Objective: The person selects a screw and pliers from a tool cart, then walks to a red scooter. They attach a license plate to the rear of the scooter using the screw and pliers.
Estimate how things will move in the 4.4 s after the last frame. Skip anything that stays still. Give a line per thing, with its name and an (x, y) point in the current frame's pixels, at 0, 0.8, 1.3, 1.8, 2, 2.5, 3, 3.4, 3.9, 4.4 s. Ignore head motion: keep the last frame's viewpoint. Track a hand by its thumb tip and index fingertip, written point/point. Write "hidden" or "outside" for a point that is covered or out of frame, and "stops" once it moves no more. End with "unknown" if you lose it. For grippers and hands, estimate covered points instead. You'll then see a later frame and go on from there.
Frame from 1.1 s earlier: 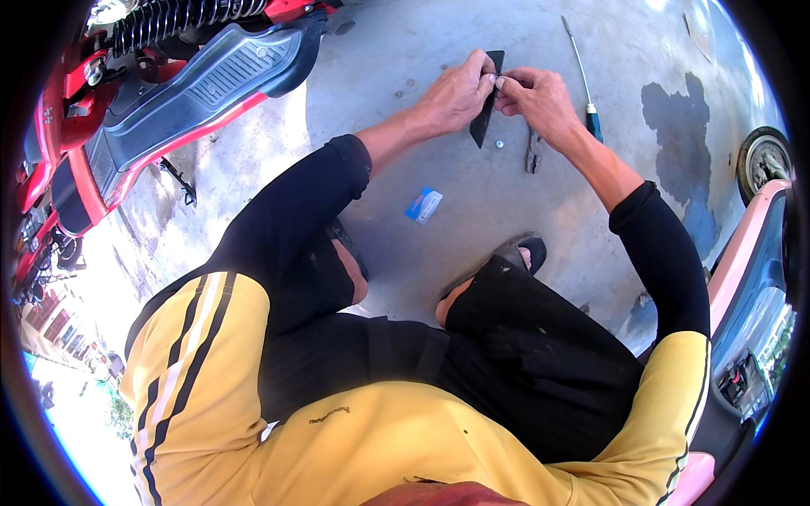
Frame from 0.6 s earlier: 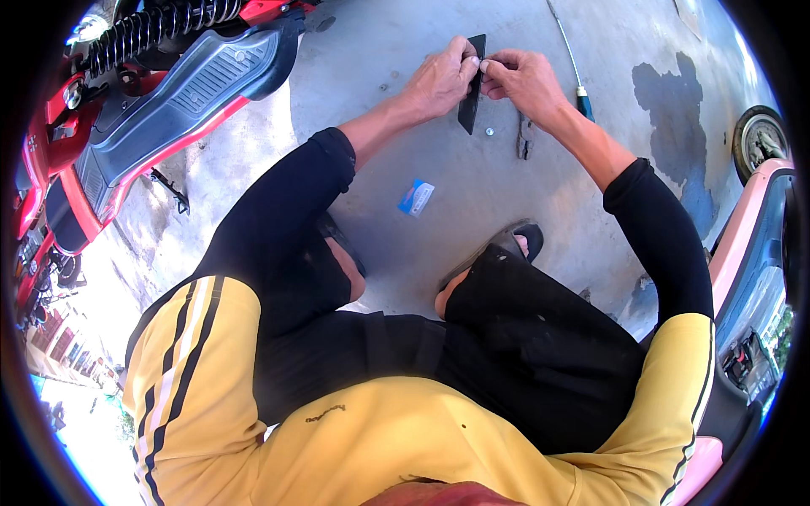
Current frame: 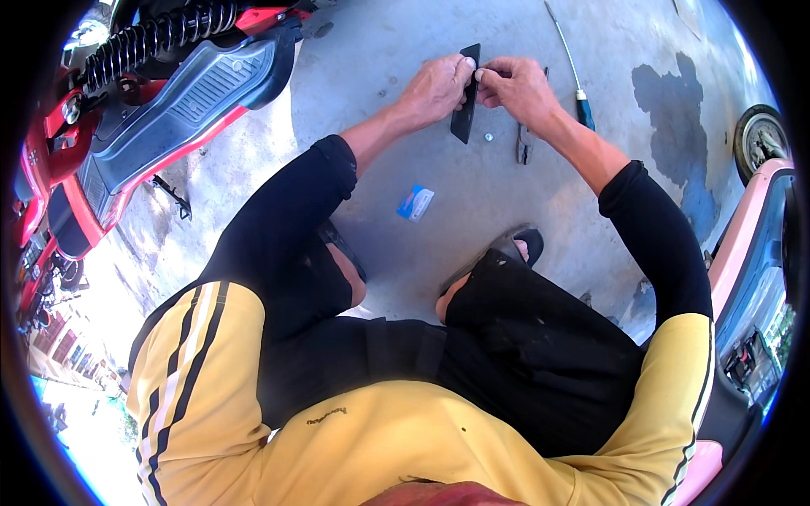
black license plate with white lettering: (466, 95) (463, 96) (462, 97) (465, 96) (462, 95) (459, 88) (467, 75) (475, 80) (484, 45) hidden
small silver screw: (477, 75) (472, 71) (472, 71) (470, 69) (467, 69) (471, 70) (472, 58) (480, 59) hidden hidden
left hand: (471, 64)/(465, 78) (463, 56)/(463, 79) (463, 57)/(462, 75) (460, 55)/(456, 82) (453, 65)/(440, 83) (466, 100)/(460, 72) (453, 81)/(464, 56) (459, 82)/(474, 61) (466, 47)/(459, 32) unknown
right hand: (480, 70)/(477, 76) (479, 73)/(475, 78) (479, 73)/(475, 77) (478, 72)/(475, 75) (474, 70)/(473, 75) (476, 66)/(472, 73) (475, 58)/(479, 57) (483, 58)/(489, 58) (497, 33)/(508, 29) unknown

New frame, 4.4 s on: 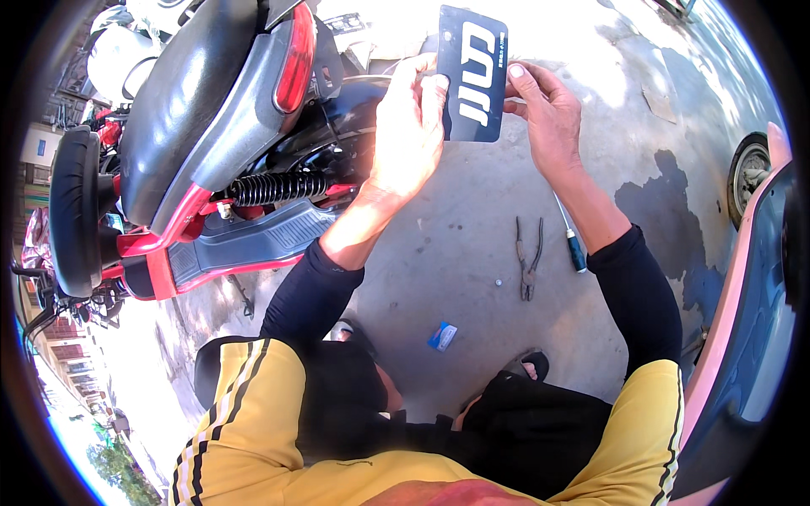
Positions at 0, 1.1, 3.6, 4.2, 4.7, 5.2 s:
black license plate with white lettering: (472, 76) (367, 86) hidden hidden hidden (377, 88)
left hand: (445, 79)/(442, 60) (391, 99)/(376, 102) (424, 239)/(425, 234) (421, 224)/(424, 218) (432, 242)/(438, 238) (437, 245)/(448, 241)
right hand: (514, 76)/(512, 69) (370, 59)/(364, 46) unknown

